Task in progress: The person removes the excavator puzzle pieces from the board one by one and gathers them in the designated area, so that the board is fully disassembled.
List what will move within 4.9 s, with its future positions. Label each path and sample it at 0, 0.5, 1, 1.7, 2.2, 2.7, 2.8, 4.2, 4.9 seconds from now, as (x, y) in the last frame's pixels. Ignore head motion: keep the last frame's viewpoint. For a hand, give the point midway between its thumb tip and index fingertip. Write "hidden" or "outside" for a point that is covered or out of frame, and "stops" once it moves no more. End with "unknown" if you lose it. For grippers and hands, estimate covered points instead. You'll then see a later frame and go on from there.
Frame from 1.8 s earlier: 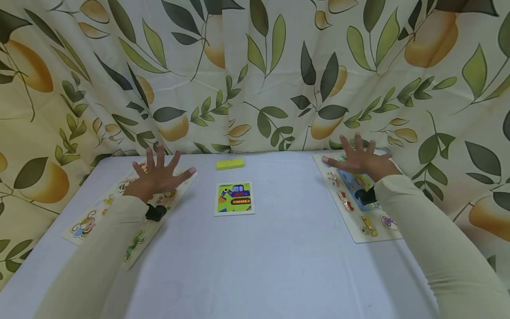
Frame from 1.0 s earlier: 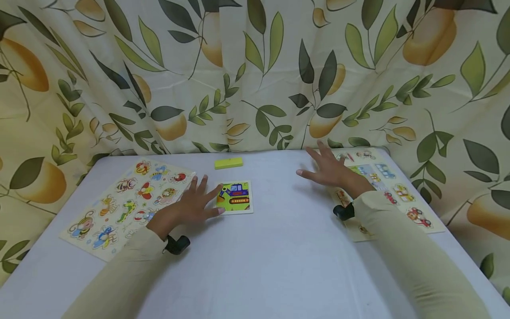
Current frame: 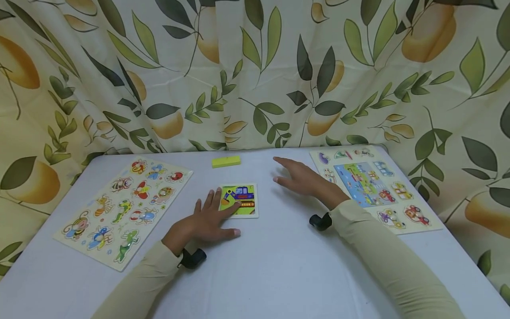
green corner puzzle piece with excavator arm: (229, 191) (229, 191) (229, 191) (237, 190) (236, 190) (235, 190) (235, 190) (256, 181) (268, 184)
right hand: (283, 168) (263, 174) (247, 188) (243, 189) (243, 191) (243, 189) (242, 188) (263, 173) (276, 180)

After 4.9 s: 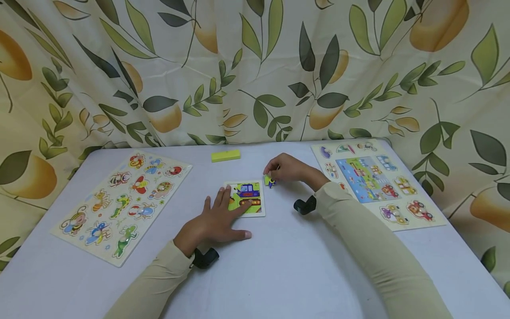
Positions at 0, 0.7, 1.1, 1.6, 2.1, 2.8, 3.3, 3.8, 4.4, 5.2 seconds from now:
puzzle piece with blue cab window: (245, 188) (245, 188) (245, 188) (244, 188) (244, 189) (245, 189) (244, 189) (244, 188) (244, 187) (253, 177)
right hand: (277, 175) (272, 172) (259, 176) (249, 183) (247, 185) (246, 187) (247, 185) (248, 184) (247, 181) (261, 171)

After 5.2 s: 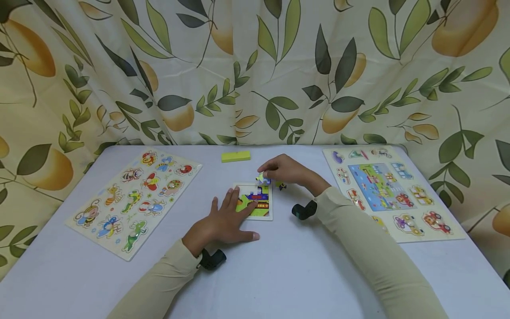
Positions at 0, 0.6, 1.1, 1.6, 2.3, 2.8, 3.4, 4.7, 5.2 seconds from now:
puzzle piece with blue cab window: (263, 179) (280, 178) (293, 181) (296, 183) (296, 185) (295, 184) (295, 184) hidden hidden
right hand: (271, 173) (289, 172) (299, 175) (303, 178) (302, 181) (295, 168) (285, 170) (271, 185) (270, 186)

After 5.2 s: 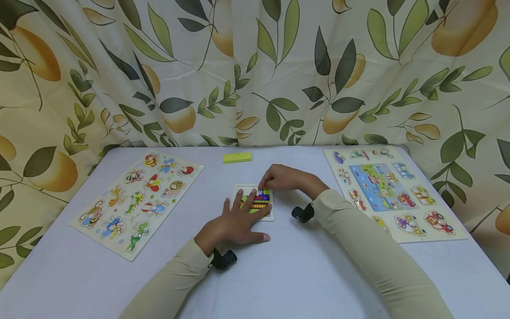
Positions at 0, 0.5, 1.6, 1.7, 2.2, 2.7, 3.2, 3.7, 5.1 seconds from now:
green corner puzzle piece with blue cab edge: (266, 191) (266, 192) (265, 190) (265, 190) (265, 190) (265, 190) (267, 187) (277, 187) (304, 180)
right hand: (271, 187) (271, 189) (272, 187) (271, 186) (270, 185) (271, 186) (274, 183) (283, 181) (311, 175)

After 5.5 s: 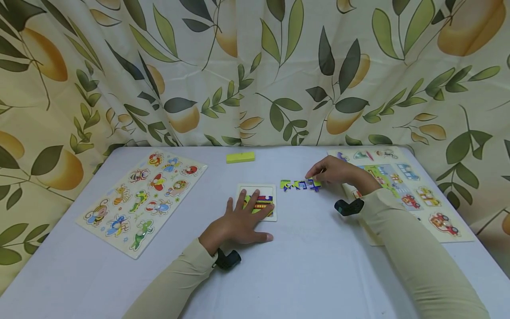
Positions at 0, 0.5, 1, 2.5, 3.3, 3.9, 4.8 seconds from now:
right hand: (319, 178) (322, 180) (323, 180) (292, 167) (259, 184) (254, 190) (253, 192)

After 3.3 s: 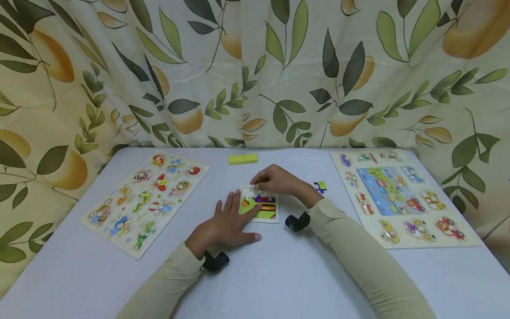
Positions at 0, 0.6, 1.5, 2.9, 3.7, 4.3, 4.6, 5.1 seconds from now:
green puzzle piece with orange bucket: (248, 202) (248, 201) (248, 200) (265, 190) (288, 194) (289, 199) stops
right hand: (262, 185) (257, 191) (255, 194) (273, 183) (295, 188) (295, 194) (296, 194) (295, 189)

